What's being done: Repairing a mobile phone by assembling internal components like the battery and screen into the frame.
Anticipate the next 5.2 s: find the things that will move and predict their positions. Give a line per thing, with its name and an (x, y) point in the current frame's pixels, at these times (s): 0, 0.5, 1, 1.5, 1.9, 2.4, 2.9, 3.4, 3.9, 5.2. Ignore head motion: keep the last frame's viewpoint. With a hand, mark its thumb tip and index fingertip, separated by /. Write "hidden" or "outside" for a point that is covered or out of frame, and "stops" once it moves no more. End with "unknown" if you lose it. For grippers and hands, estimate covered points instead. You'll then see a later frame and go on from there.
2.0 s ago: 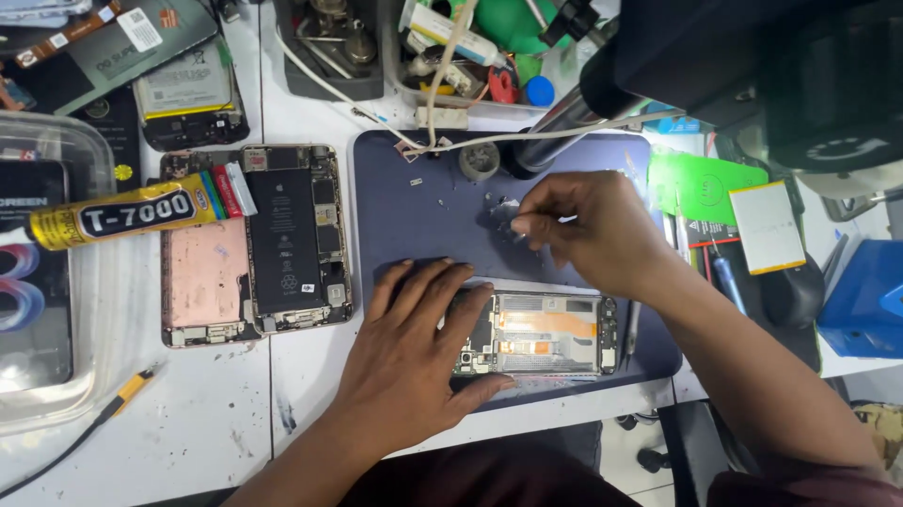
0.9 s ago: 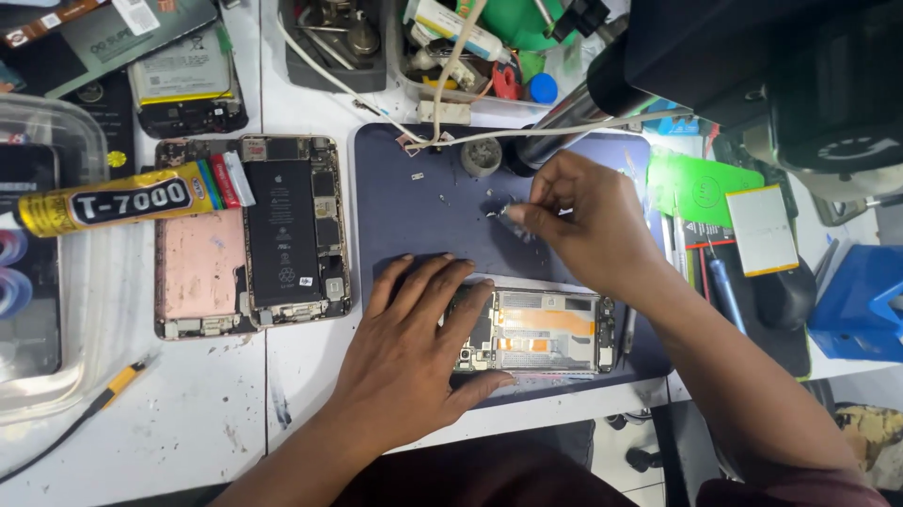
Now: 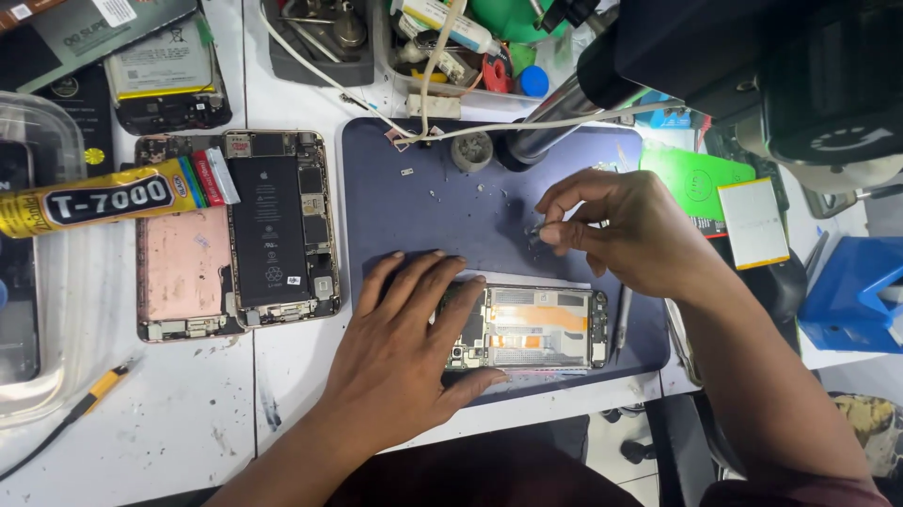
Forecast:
crumpled scrap of clear adhesive film: (538, 232) (525, 227) (516, 229) (502, 192) (498, 186) (497, 193) (446, 204) (435, 198) (453, 200) (548, 206)
right hand: (539, 232)/(549, 235) (534, 232)/(541, 232) (519, 228)/(529, 226) (501, 193)/(516, 195) (501, 186)/(510, 186) (497, 186)/(510, 190) (439, 197)/(456, 204) (430, 182)/(447, 193) (448, 194)/(464, 201) (564, 202)/(555, 185)

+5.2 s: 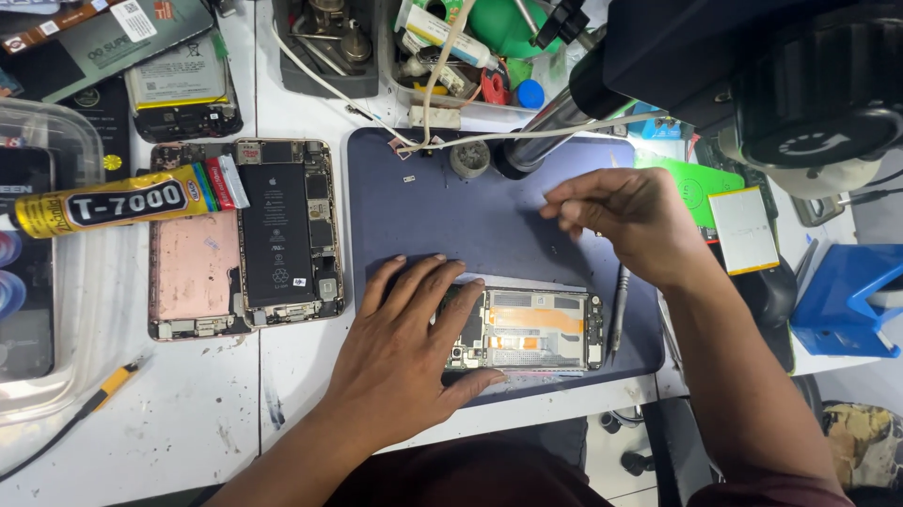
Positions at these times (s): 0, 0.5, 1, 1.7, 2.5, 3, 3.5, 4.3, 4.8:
crumpled scrap of clear adhesive film: (546, 213) (548, 250) (552, 212) hidden hidden hidden hidden hidden hidden
right hand: (562, 208)/(553, 193) (554, 249)/(552, 243) (560, 213)/(554, 204) (554, 210)/(541, 208) (575, 260)/(570, 259) (563, 244)/(561, 244) (744, 220)/(763, 238) outside unknown

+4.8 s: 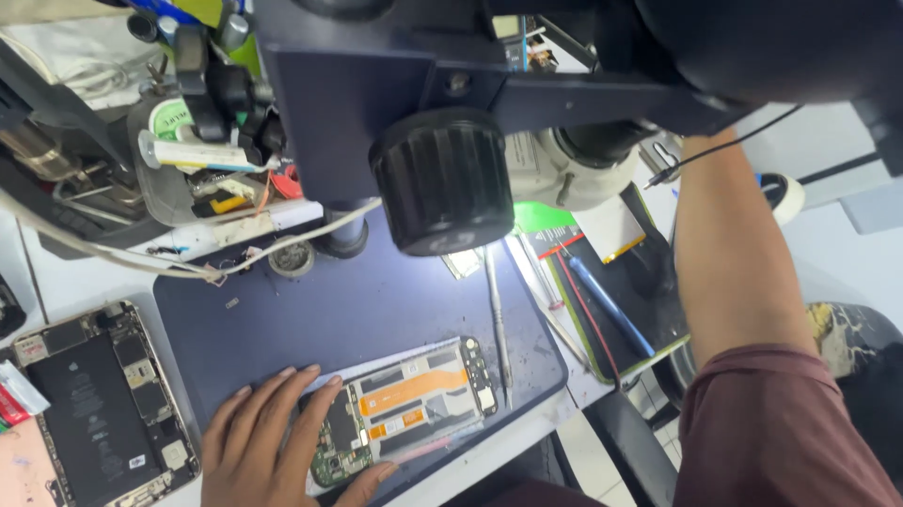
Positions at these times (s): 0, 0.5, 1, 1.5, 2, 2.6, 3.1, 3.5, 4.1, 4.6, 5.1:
left hand: (388, 455)/(339, 384) (392, 471)/(339, 386) (394, 476)/(338, 391) (392, 475)/(338, 390) (395, 474)/(338, 393) (395, 469)/(338, 392) (395, 467)/(338, 394) (394, 471)/(336, 395) (423, 455)/(405, 422) (411, 436)/(398, 444) (404, 437)/(391, 441)

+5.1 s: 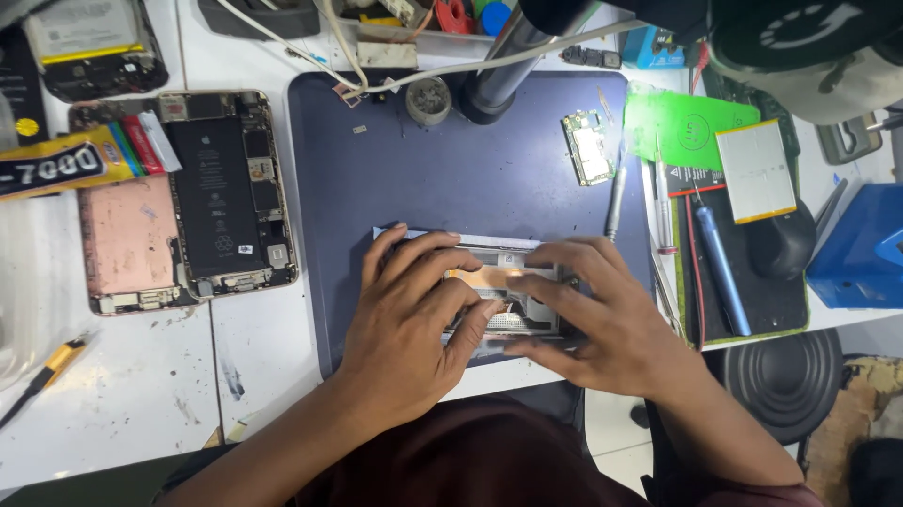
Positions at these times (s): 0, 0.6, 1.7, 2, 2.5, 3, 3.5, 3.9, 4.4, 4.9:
opened smartphone with orange flex cable: (491, 287) (504, 283) (535, 261) (541, 261) (525, 254) (531, 239) (546, 259) (549, 254) (556, 259) (566, 254)
green plastic pry card: (689, 131) (689, 131) (689, 131) (689, 131) (694, 127) (671, 127) (659, 167) (579, 210) outside (853, 364)
left hand: (494, 303)/(473, 307) (491, 338)/(517, 239) (608, 317)/(543, 207) (612, 323)/(543, 211) (604, 301)/(536, 197) (595, 289)/(521, 168) (582, 301)/(513, 220) (583, 299)/(513, 231) (600, 307)/(533, 246) (596, 292)/(548, 239)
right hand: (512, 345)/(510, 282) (576, 428)/(608, 263) (676, 336)/(640, 275) (677, 339)/(635, 282) (729, 168)/(746, 131) (675, 166)/(683, 114) (697, 198)/(694, 209) (623, 254)/(579, 219) (751, 333)/(753, 296) (624, 269)/(670, 255)

